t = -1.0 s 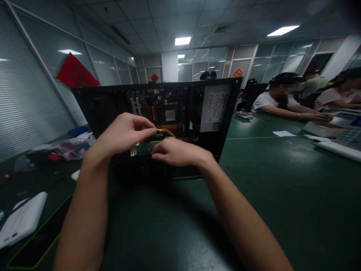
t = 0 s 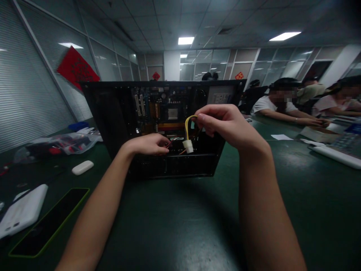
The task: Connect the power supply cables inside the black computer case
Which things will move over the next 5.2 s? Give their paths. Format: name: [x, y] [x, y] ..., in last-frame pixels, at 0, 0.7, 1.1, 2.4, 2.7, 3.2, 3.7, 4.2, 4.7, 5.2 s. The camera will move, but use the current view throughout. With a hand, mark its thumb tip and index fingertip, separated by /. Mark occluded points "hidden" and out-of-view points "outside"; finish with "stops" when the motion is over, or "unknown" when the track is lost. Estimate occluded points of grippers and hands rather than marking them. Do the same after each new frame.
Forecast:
multicolored power supply cable bundle: [176, 149] [166, 131] [161, 133] hidden [178, 153] [177, 139] [180, 132] [171, 129] [167, 127] [150, 130]
left hand: [170, 152]/[171, 149] [163, 124]/[162, 126] [162, 128]/[161, 129] unknown
right hand: [194, 118]/[192, 122] [175, 133]/[174, 140] [165, 142]/[161, 142] unknown

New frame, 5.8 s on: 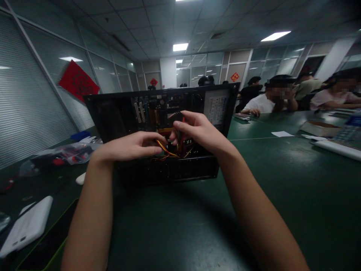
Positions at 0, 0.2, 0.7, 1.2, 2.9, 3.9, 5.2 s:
multicolored power supply cable bundle: [178, 143] [187, 140] [180, 143] [173, 139] [173, 149] stops
left hand: [164, 152]/[167, 145] [164, 156]/[167, 159] [171, 135]/[171, 124] [163, 123]/[164, 117] [165, 138]/[167, 136] [166, 143]/[166, 141] [166, 143]/[166, 144]
right hand: [171, 123]/[171, 125] [183, 119]/[175, 115] [179, 119]/[171, 111] [180, 132]/[165, 114] [184, 142]/[181, 142] [179, 143]/[176, 142] [176, 141]/[175, 141]

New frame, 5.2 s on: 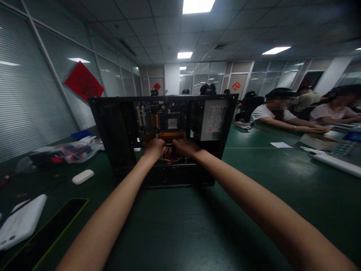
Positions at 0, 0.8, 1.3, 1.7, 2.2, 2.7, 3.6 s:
left hand: [166, 147]/[165, 148] [168, 146]/[170, 146] [168, 146]/[169, 146] [168, 146]/[169, 146] [168, 145]/[169, 147] [168, 145]/[169, 146] [161, 167]/[151, 166]
right hand: [175, 146]/[174, 146] [176, 147]/[176, 145] [176, 147]/[176, 144] [176, 146]/[175, 144] [175, 145]/[176, 144] [175, 147]/[176, 142] [183, 167]/[191, 165]

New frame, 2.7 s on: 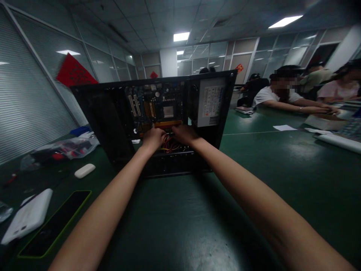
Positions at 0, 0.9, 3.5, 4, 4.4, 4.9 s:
multicolored power supply cable bundle: [170, 143] [164, 151] stops
left hand: [165, 135]/[166, 136] [159, 157]/[149, 157] unknown
right hand: [173, 136]/[174, 132] [181, 156]/[190, 153] unknown

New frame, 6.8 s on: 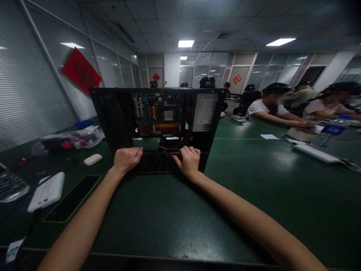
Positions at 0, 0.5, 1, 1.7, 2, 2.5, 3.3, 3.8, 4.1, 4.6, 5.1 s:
multicolored power supply cable bundle: [168, 147] [168, 147] [168, 147] [166, 146] [163, 144] [163, 132] [160, 121] [158, 121] [157, 121] [157, 125] [156, 126]
yellow and black cable with white connector: hidden hidden hidden hidden hidden hidden [172, 153] [172, 153] [163, 160] hidden hidden
left hand: [141, 149]/[137, 156] [138, 150]/[135, 158] [139, 150]/[136, 156] [160, 136]/[160, 138] [162, 150]/[157, 152] [163, 133]/[165, 134] [154, 119]/[152, 119] [148, 118]/[148, 117] [149, 117]/[149, 117] [149, 121]/[151, 122] [147, 122]/[148, 124]
right hand: [173, 155]/[179, 154] [173, 155]/[177, 155] [173, 156]/[176, 154] [174, 156]/[176, 154] [174, 157]/[176, 153] [166, 131]/[163, 130] [165, 130]/[164, 128] [164, 137]/[162, 133] [169, 155]/[166, 155] [162, 134]/[160, 133] [161, 136]/[158, 135]

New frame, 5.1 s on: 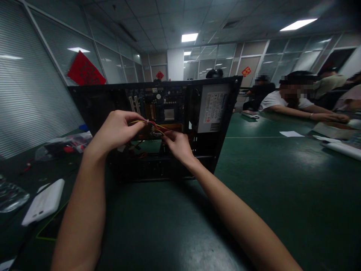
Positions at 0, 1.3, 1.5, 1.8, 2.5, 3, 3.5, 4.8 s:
multicolored power supply cable bundle: [157, 127] [157, 131] [157, 132] [156, 134] [155, 141] [160, 152] [170, 154] [159, 127]
left hand: [145, 124]/[147, 126] [149, 129]/[152, 126] [152, 132]/[155, 128] [151, 136]/[155, 134] [141, 144]/[143, 141] [154, 155]/[163, 147] [161, 154]/[168, 149] [156, 157]/[159, 158]
right hand: [163, 138]/[160, 137] [159, 143]/[159, 147] [159, 136]/[155, 139] [158, 137]/[152, 137] [175, 140]/[166, 138] [166, 150]/[171, 158] [177, 155]/[177, 156] [174, 120]/[175, 112]

